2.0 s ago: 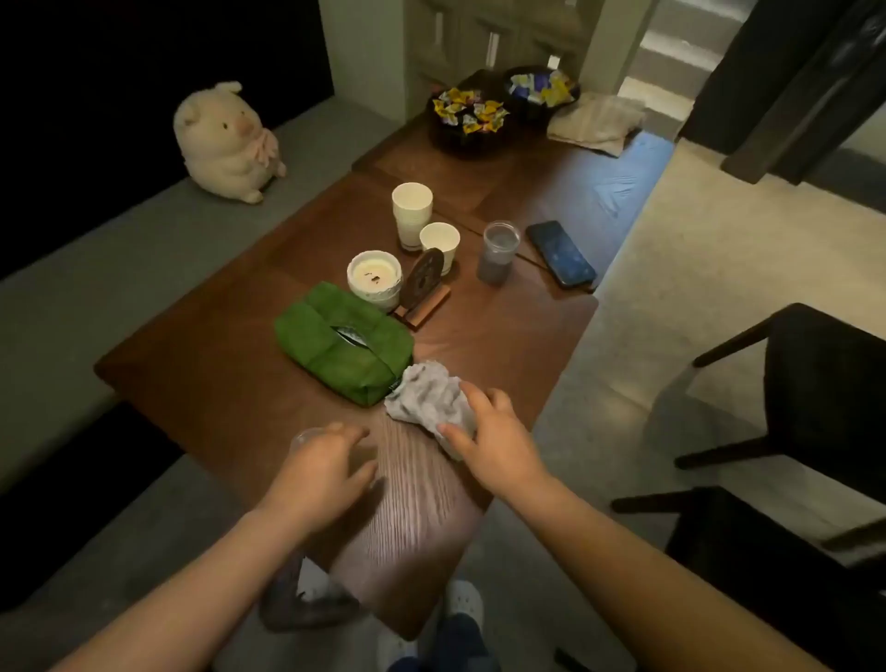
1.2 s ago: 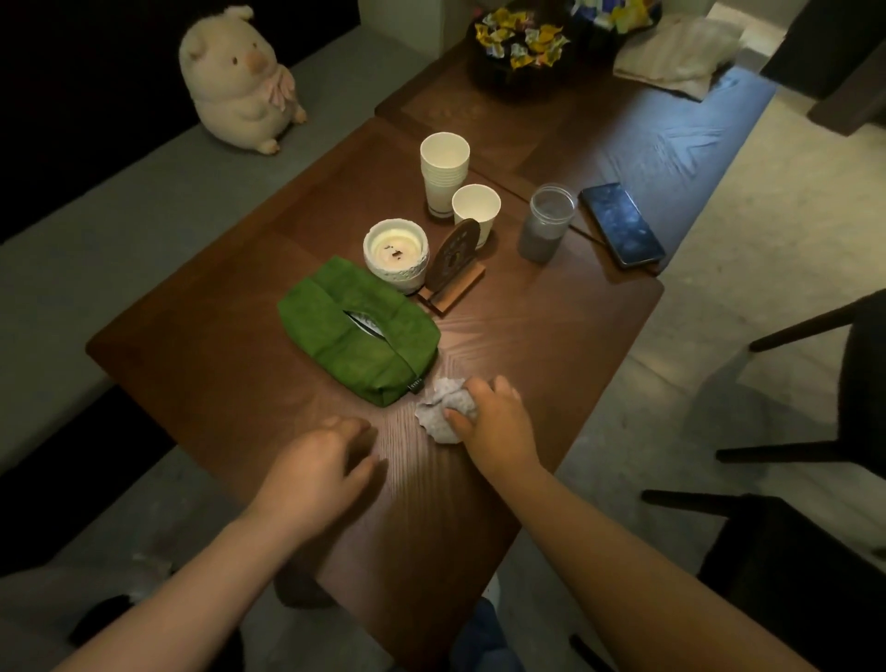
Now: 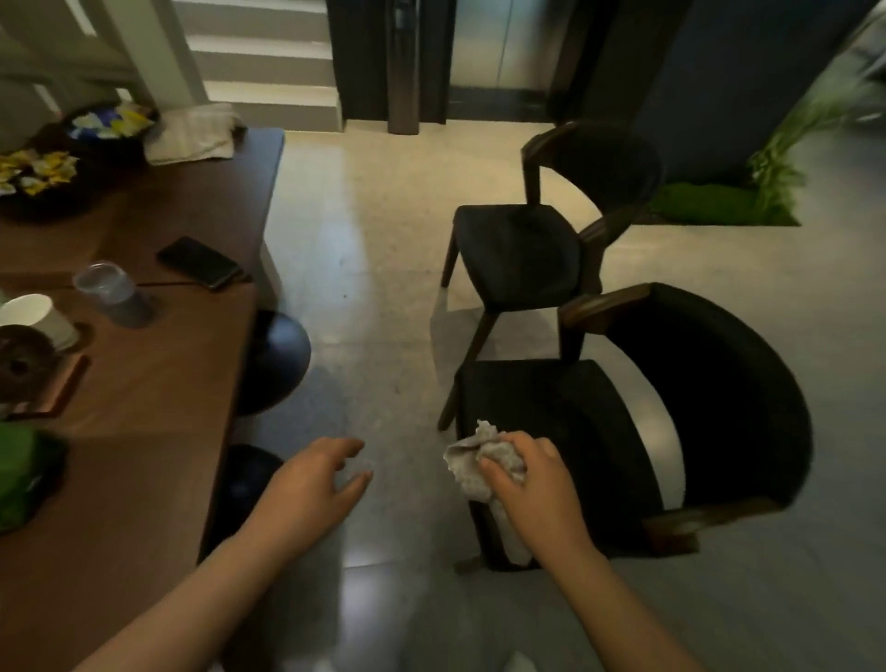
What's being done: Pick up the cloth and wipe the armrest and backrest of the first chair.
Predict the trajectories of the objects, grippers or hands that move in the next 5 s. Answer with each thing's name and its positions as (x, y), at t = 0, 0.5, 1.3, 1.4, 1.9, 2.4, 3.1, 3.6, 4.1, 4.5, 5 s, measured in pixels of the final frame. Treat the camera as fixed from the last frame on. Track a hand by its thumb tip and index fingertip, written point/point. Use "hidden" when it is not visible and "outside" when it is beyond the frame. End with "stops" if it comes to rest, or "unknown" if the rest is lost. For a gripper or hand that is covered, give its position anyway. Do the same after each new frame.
crumpled light gray cloth: (482, 460) (700, 526) (674, 535) (665, 533) (723, 486) (718, 506) (784, 474) (789, 455) (758, 465) (740, 461) (709, 485)
left hand: (375, 468)/(364, 438) (575, 523)/(562, 493) (607, 572)/(587, 550) (608, 577)/(588, 554) (635, 555)/(614, 534) (667, 537)/(643, 509) (700, 532)/(667, 498) stops
right hand: (485, 455)/(490, 442) (699, 520)/(706, 512) (676, 549)/(672, 522) (674, 555)/(668, 527) (727, 488)/(724, 468) (725, 512)/(721, 489) (791, 486)/(796, 465) (793, 465)/(797, 444) (753, 469)/(751, 461) (741, 465)/(728, 451) (700, 481)/(689, 473)

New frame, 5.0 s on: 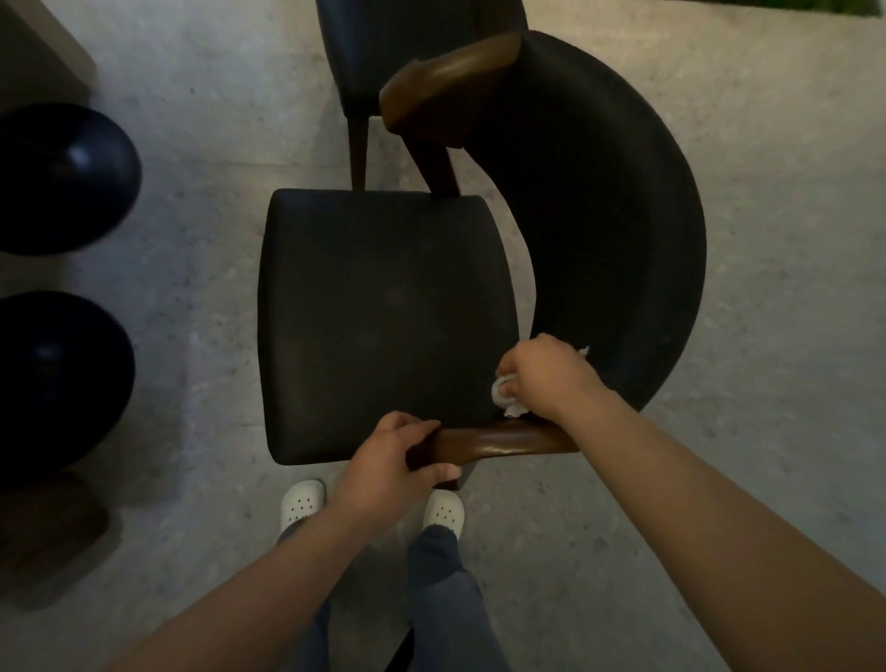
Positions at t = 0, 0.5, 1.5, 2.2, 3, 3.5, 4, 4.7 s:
crumpled light gray cloth: (515, 391) (521, 380) (438, 412) (524, 386) (564, 374) (555, 356) (540, 336) (662, 322)
left hand: (455, 460)/(440, 408) (481, 388)/(469, 337) (427, 406)/(438, 369) (531, 390)/(542, 366) (569, 366)/(567, 345) (560, 350)/(561, 332) (541, 335)/(540, 312) (686, 330)/(665, 303)
right hand: (503, 385)/(499, 371) (540, 398)/(540, 362) (536, 429)/(603, 438) (595, 445)/(625, 425) (639, 418)/(653, 397) (645, 409)/(657, 388) (646, 398)/(664, 380) (643, 399)/(658, 378)

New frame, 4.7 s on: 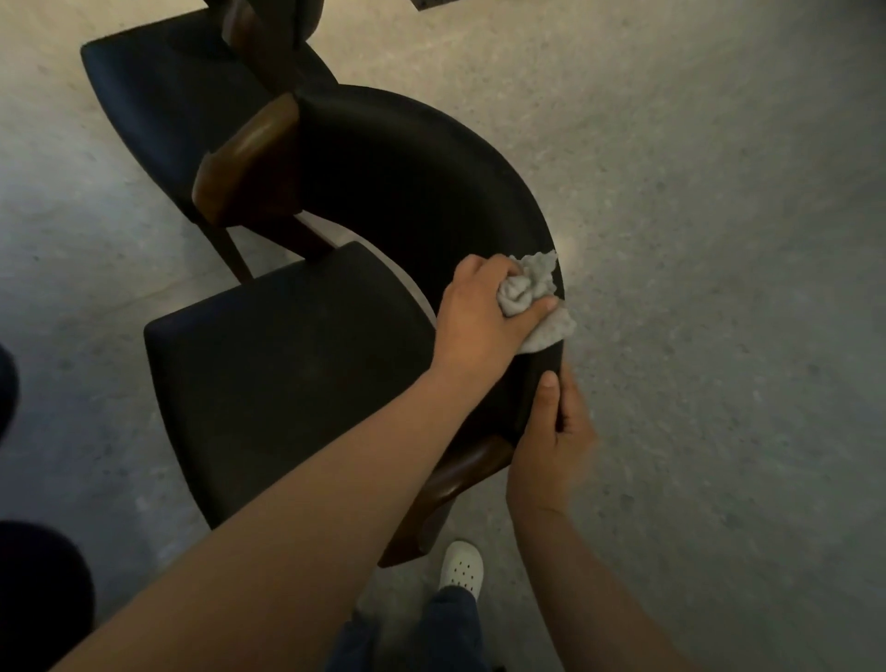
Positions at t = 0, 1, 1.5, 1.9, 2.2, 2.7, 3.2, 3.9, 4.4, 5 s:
crumpled light gray cloth: (533, 301) (497, 308) (480, 335) (442, 375) (448, 360) (449, 324) (498, 258) (507, 243) (506, 249) (467, 293)
left hand: (556, 299)/(527, 282) (507, 287)/(490, 304) (484, 325)/(481, 306) (444, 362)/(442, 358) (451, 350)/(453, 349) (454, 307)/(444, 290) (506, 240)/(488, 219) (523, 215)/(498, 214) (519, 223)/(499, 233) (476, 283)/(472, 280)
right hand: (551, 380)/(558, 352) (557, 377)/(562, 352) (556, 377)/(562, 352) (554, 379)/(560, 353) (557, 374)/(561, 350) (570, 340)/(577, 324) (574, 318)/(549, 323) (574, 315)/(563, 305) (573, 316)/(567, 302) (575, 314)/(554, 307)

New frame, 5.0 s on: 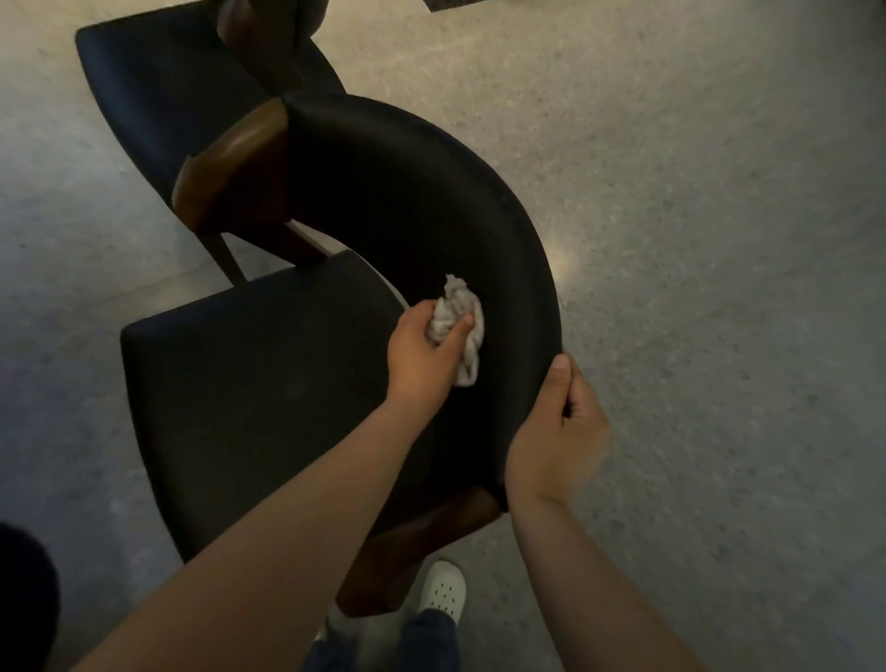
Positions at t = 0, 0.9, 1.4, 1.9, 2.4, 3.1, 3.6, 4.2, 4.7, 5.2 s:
crumpled light gray cloth: (457, 326) (420, 349) (447, 312) (486, 268) (513, 264) (492, 271) (460, 299) (436, 320) (430, 330) (428, 302)
left hand: (467, 315)/(463, 312) (421, 333)/(422, 328) (455, 293)/(450, 280) (500, 250)/(483, 234) (538, 240)/(510, 240) (501, 246)/(488, 254) (463, 268)/(456, 269) (434, 295)/(436, 299) (427, 304)/(427, 303) (424, 270)/(421, 269)
right hand: (570, 362)/(548, 349) (567, 364)/(546, 354) (561, 361)/(551, 343) (569, 312)/(542, 349) (568, 313)/(535, 329) (569, 314)/(536, 331) (566, 314)/(536, 343) (564, 314)/(538, 346) stops

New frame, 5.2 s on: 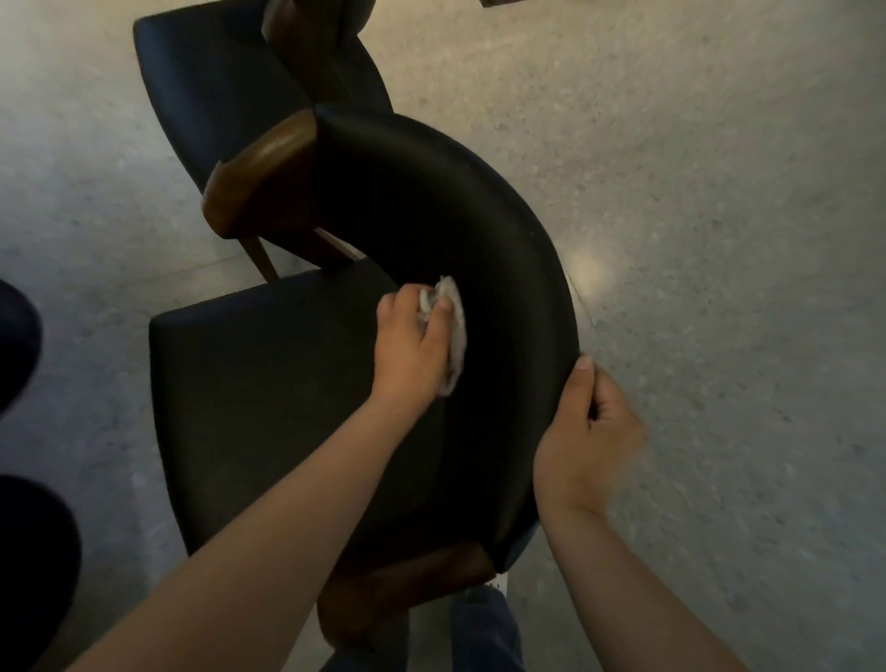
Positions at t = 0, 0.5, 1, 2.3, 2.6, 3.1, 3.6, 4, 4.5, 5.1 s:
crumpled light gray cloth: (444, 330) (548, 254) (478, 280) (508, 256) (464, 306) (457, 310) (439, 343) (421, 325) (477, 232) (480, 218)
left hand: (443, 297)/(440, 294) (569, 240)/(549, 223) (489, 245)/(478, 249) (516, 218)/(503, 233) (463, 269)/(456, 276) (449, 280)/(454, 287) (433, 315)/(433, 315) (422, 297)/(420, 305) (487, 193)/(482, 204) (496, 176)/(480, 189)
right hand: (587, 363)/(557, 404) (588, 364)/(561, 386) (590, 364)/(555, 371) (594, 365)/(551, 371) (587, 366)/(551, 389) (587, 366)/(550, 390) (587, 363)/(556, 396) (586, 351)/(554, 343) (573, 267)/(546, 291) (567, 268)/(542, 299)

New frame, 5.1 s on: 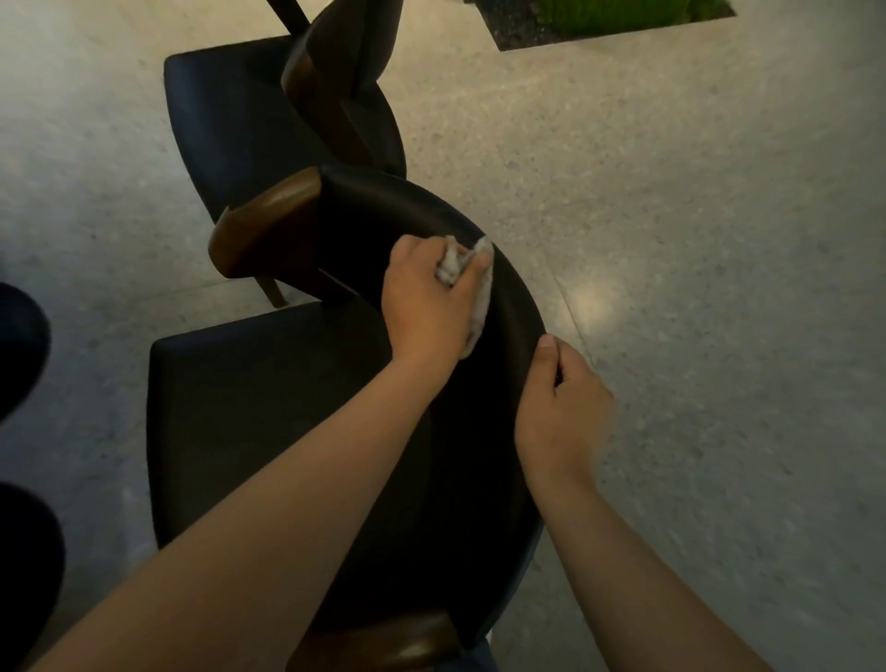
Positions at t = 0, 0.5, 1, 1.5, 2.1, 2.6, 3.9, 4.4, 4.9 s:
crumpled light gray cloth: (468, 287) (484, 273) (477, 287) (423, 332) (427, 344) (410, 395) (427, 266) (433, 288) (430, 302)
left hand: (485, 249)/(469, 260) (494, 235)/(478, 250) (487, 249)/(478, 261) (415, 303)/(413, 311) (417, 320)/(418, 327) (405, 367)/(398, 370) (427, 229)/(419, 243) (426, 257)/(424, 271) (421, 271)/(422, 280)
right hand: (550, 340)/(526, 368) (555, 342)/(525, 367) (554, 340)/(529, 370) (552, 338)/(527, 378) (552, 338)/(532, 382) (551, 339)/(529, 386) (550, 342)/(527, 369) (552, 340)/(524, 372) (551, 339)/(527, 379)

